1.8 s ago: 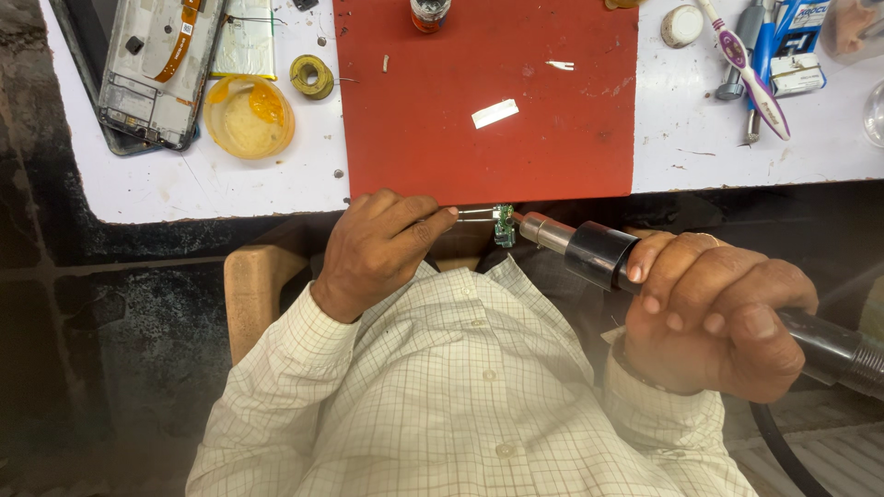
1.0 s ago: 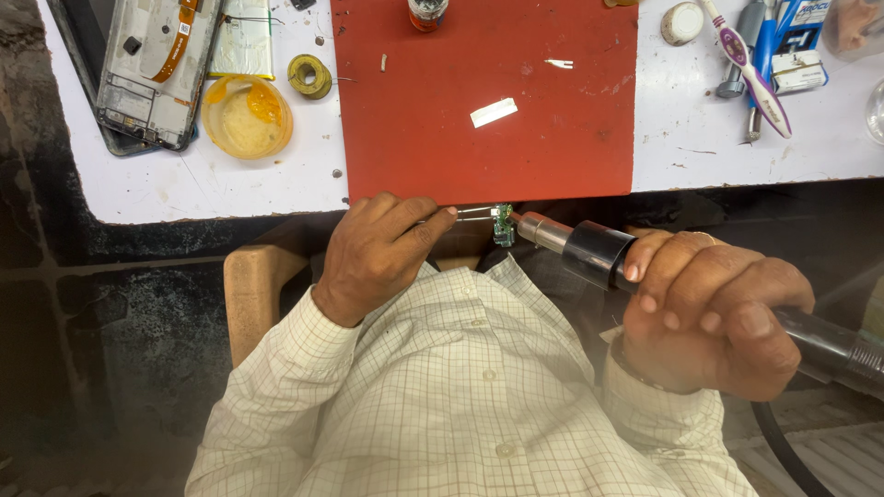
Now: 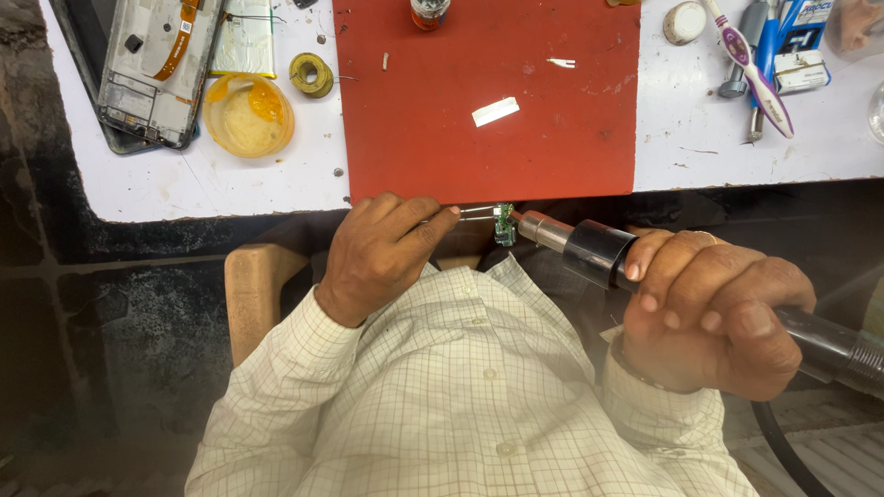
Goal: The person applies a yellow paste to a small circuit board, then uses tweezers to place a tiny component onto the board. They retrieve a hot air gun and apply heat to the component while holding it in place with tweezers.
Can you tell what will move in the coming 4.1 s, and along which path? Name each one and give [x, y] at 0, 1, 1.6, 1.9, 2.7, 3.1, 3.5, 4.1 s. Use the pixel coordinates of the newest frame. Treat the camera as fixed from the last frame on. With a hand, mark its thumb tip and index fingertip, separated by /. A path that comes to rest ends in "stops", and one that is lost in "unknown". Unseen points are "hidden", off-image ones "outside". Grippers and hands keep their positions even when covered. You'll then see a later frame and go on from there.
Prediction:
right hand: [749, 314]/[719, 332] [732, 313]/[708, 330] [737, 310]/[714, 324] [728, 309]/[705, 326] [741, 311]/[715, 327] [737, 311]/[711, 326] [738, 310]/[712, 324] [744, 309]/[719, 322]

